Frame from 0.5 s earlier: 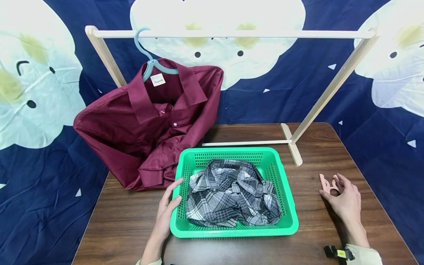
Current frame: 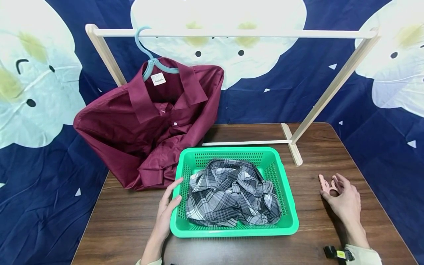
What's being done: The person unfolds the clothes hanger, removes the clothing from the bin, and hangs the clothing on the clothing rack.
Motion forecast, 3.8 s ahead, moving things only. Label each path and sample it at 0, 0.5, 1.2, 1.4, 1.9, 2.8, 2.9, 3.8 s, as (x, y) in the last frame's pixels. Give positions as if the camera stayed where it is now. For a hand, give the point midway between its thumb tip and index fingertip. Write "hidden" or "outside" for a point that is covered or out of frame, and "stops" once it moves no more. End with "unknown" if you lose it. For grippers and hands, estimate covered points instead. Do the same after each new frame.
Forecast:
pink folding hanger: (331, 188) (331, 188) (328, 184) (326, 181) (320, 180) (273, 189) (267, 191) (245, 201)
right hand: (327, 186) (326, 185) (324, 181) (321, 177) (313, 169) (267, 172) (260, 174) (244, 185)

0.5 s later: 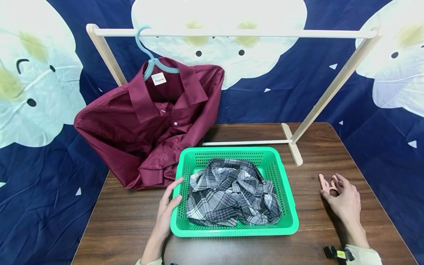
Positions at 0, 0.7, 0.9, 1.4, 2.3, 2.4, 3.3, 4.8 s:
pink folding hanger: (331, 188) (328, 184) (326, 181) (319, 180) (273, 188) (267, 191) (245, 201) (238, 187)
left hand: (175, 187) (175, 186) (176, 186) (176, 187) (210, 179) (216, 179) (224, 182) (194, 174)
right hand: (326, 185) (324, 181) (321, 177) (314, 169) (267, 171) (260, 174) (244, 185) (263, 169)

